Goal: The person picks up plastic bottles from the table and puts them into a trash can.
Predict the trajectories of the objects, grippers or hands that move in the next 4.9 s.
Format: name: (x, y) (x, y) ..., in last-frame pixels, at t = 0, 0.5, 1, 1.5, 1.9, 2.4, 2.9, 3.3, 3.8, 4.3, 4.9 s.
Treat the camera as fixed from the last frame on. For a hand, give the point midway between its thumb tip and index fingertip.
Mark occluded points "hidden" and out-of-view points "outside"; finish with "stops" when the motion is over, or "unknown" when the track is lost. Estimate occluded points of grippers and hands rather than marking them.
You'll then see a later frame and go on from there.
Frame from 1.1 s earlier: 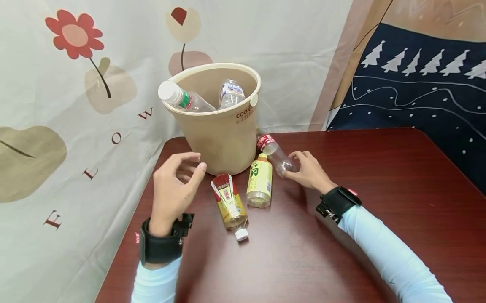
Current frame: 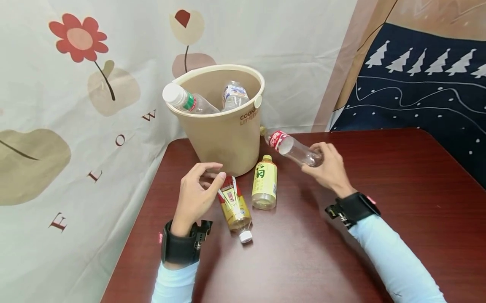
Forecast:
clear cola bottle with red label: (292, 149) (298, 177) (292, 185) (285, 182) (237, 145) (211, 95) (214, 81) (218, 94) stops
pale yellow tea bottle with yellow cap: (264, 183) (264, 183) (264, 183) (264, 183) (264, 183) (266, 180) (270, 179) (273, 177) (275, 177) (289, 174) (295, 186)
left hand: (224, 172) (231, 173) (231, 187) (223, 187) (187, 159) (166, 103) (190, 79) (210, 76) (203, 79) (205, 121) (229, 173)
right hand: (310, 159) (333, 176) (335, 180) (329, 172) (289, 188) (259, 200) (262, 201) (264, 200) (269, 196) (292, 180) (321, 180)

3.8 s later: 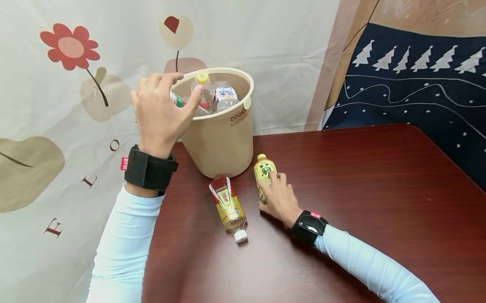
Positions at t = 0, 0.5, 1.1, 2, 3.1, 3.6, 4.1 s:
pale yellow tea bottle with yellow cap: (266, 176) (277, 171) (278, 181) (275, 189) (221, 149) (184, 77) (179, 46)
red and gold bottle with white cap: (229, 207) (229, 207) (229, 207) (229, 207) (229, 207) (218, 206) (238, 203)
left hand: (191, 82) (194, 123) (220, 172) (237, 200) (182, 160) (146, 89) (150, 45)
right hand: (262, 195) (283, 178) (308, 176) (306, 178) (247, 211) (237, 222) (268, 212)

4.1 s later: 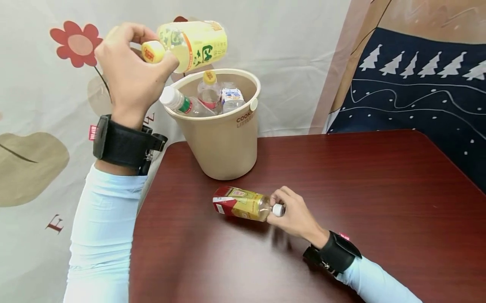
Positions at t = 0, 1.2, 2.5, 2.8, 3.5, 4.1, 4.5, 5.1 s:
pale yellow tea bottle with yellow cap: (190, 45) (236, 79) stops
red and gold bottle with white cap: (245, 205) (254, 203) (273, 198) (268, 200) (261, 198) (171, 84) (154, 63) (180, 83)
left hand: (161, 44) (199, 61) (242, 193) (241, 196) (231, 192) (135, 83) (132, 58) (154, 65)
right hand: (273, 215) (283, 212) (315, 202) (314, 204) (307, 198) (306, 193) (301, 197) (299, 201)

